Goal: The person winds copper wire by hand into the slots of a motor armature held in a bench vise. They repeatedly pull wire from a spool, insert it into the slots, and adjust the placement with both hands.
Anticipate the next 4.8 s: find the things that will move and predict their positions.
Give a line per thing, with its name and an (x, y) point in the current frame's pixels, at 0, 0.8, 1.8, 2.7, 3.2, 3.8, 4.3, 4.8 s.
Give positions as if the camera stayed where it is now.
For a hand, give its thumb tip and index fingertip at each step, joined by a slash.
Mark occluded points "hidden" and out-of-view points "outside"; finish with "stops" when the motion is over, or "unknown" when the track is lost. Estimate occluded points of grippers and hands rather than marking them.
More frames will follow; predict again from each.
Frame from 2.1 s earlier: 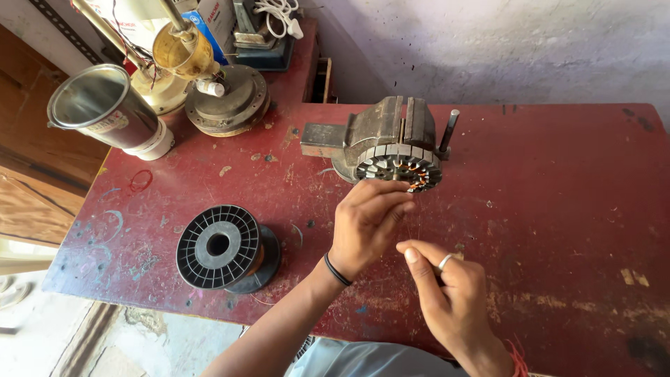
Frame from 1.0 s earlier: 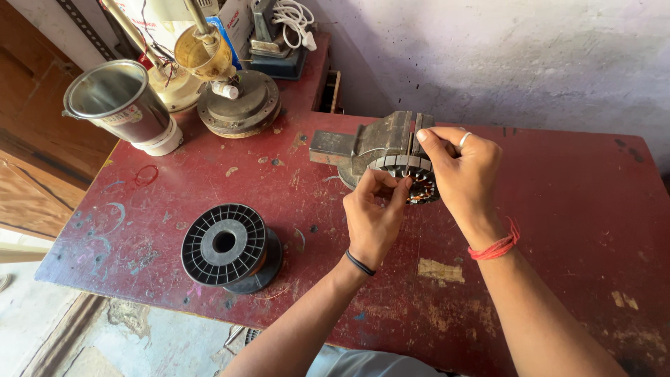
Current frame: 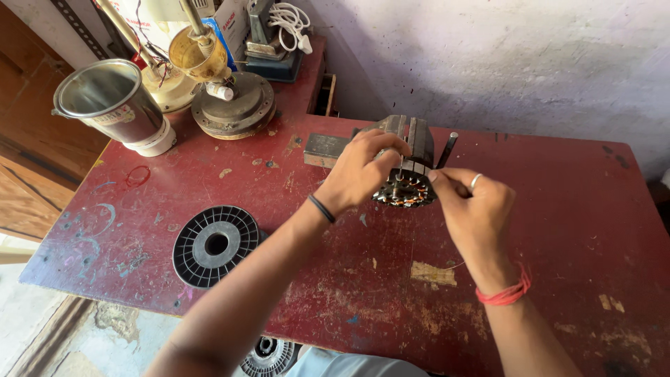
thin copper wire: (421, 170) (417, 196) (416, 213) (414, 213) (417, 195) (415, 192) (403, 217) (382, 256)
left hand: (393, 155)/(402, 152) (390, 197)/(402, 162) (401, 193)/(404, 171) (400, 196)/(409, 168) (394, 195)/(407, 165) (394, 194)/(404, 169) (404, 197)/(403, 173) (402, 194)/(406, 168)
right hand: (438, 175)/(439, 171) (420, 198)/(420, 198) (419, 217)/(419, 217) (415, 217)/(415, 220) (419, 197)/(418, 196) (419, 195)/(419, 195) (405, 222)/(403, 224) (376, 268)/(379, 266)

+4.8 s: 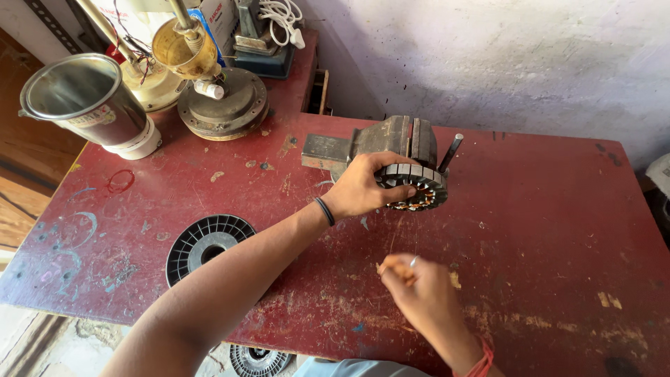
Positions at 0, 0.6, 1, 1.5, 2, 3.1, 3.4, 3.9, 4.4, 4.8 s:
thin copper wire: (387, 257) (406, 214) (411, 220) (427, 162) (425, 153) (430, 188) (428, 203) (401, 236) (390, 237) (390, 237)
left hand: (412, 194)/(414, 167) (413, 194)/(426, 165) (408, 201)/(415, 193) (407, 190)/(402, 181) (408, 189)/(416, 160) (406, 197)/(417, 167) (410, 196)/(417, 167) (416, 194)/(414, 170) (410, 191)/(417, 157) (406, 188)/(412, 156)
right hand: (382, 270)/(384, 267) (409, 219)/(406, 210) (415, 231)/(411, 222) (435, 163)/(438, 153) (431, 150)/(433, 142) (437, 188)/(437, 189) (434, 204)/(433, 205) (404, 243)/(400, 244) (426, 221)/(438, 204) (420, 186)/(439, 149)

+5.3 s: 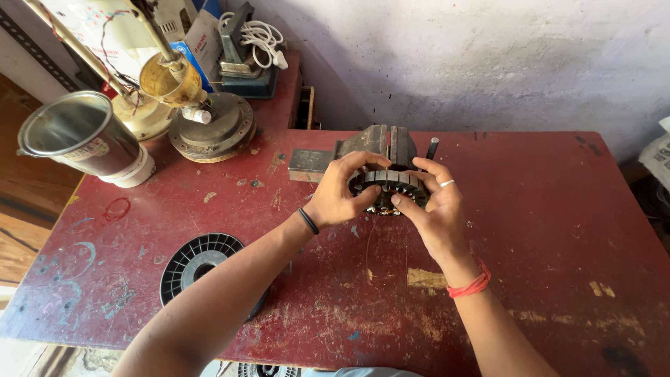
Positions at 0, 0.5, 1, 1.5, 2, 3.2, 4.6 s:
thin copper wire: (368, 241) (383, 228) (401, 212) (395, 220) (395, 182) (403, 219) (398, 240)
left hand: (373, 191)/(386, 162) (374, 188)/(400, 173) (377, 225)/(397, 201) (391, 210)/(392, 197) (391, 193)/(387, 193) (410, 239)/(406, 243) (401, 259)/(400, 260)
right hand: (396, 199)/(413, 165) (395, 206)/(402, 204) (404, 213)/(401, 210) (401, 233)/(398, 228) (402, 171)/(402, 167) (402, 165)/(403, 170) (387, 194)/(393, 176)

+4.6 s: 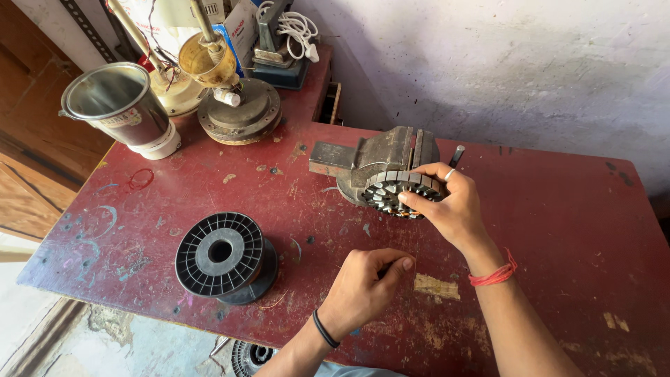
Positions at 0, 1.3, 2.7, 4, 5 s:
thin copper wire: (409, 241) (397, 254) (382, 259) (401, 234) (410, 182)
left hand: (411, 261)/(409, 262) (373, 280)/(388, 276) (346, 292)/(365, 283) (400, 214)/(403, 203) (402, 192)/(406, 198)
right hand: (402, 195)/(410, 178) (404, 202)/(409, 183) (415, 213)/(415, 198) (406, 249)/(401, 243) (424, 168)/(424, 160)

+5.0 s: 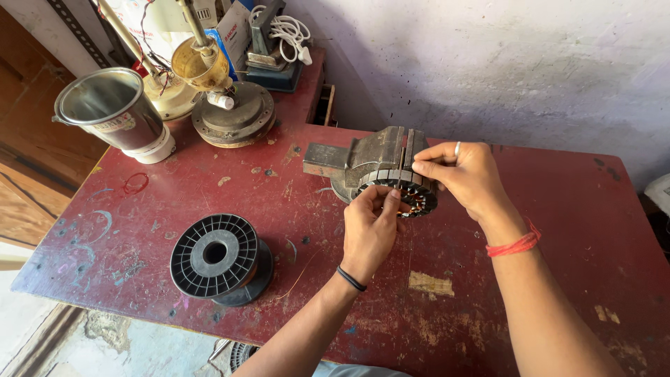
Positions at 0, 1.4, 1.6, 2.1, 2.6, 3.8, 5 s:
thin copper wire: (404, 180) (404, 223) (402, 226) (392, 236) (396, 250) (396, 263) (384, 246)
left hand: (396, 190)/(400, 196) (404, 241)/(405, 234) (402, 242)/(404, 235) (385, 251)/(390, 245) (384, 271)/(394, 265) (374, 292)/(391, 284) (392, 221)/(407, 199)
right hand: (418, 167)/(417, 159) (417, 172)/(402, 173) (423, 168)/(409, 154) (424, 200)/(423, 163) (420, 198)/(420, 165) (402, 194)/(416, 165) (385, 258)/(384, 255)

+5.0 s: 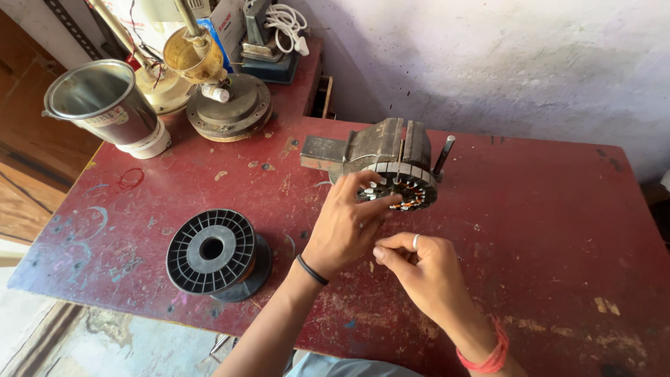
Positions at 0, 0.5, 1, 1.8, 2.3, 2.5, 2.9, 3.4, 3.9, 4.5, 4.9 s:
thin copper wire: (379, 241) (392, 247) (402, 180) (401, 182) (404, 186) (405, 185) (400, 182) (408, 185) (397, 179) (400, 191) (396, 208)
left hand: (387, 215)/(401, 193) (396, 210)/(398, 198) (392, 192)/(393, 199) (393, 194)/(393, 198) (396, 196)/(396, 200) (397, 196)/(395, 200) (395, 195)/(394, 198) (400, 198)/(401, 197) (392, 196)/(392, 198) (396, 206)/(384, 194) (393, 221)/(384, 216)
right hand: (380, 253)/(379, 250) (397, 249)/(391, 243) (417, 164)/(417, 156) (416, 163)/(418, 155) (418, 162)/(419, 154) (421, 162)/(423, 152) (414, 159)/(411, 153) (419, 160)/(415, 157) (408, 157)/(404, 155) (410, 162)/(408, 158) (411, 165)/(404, 163)

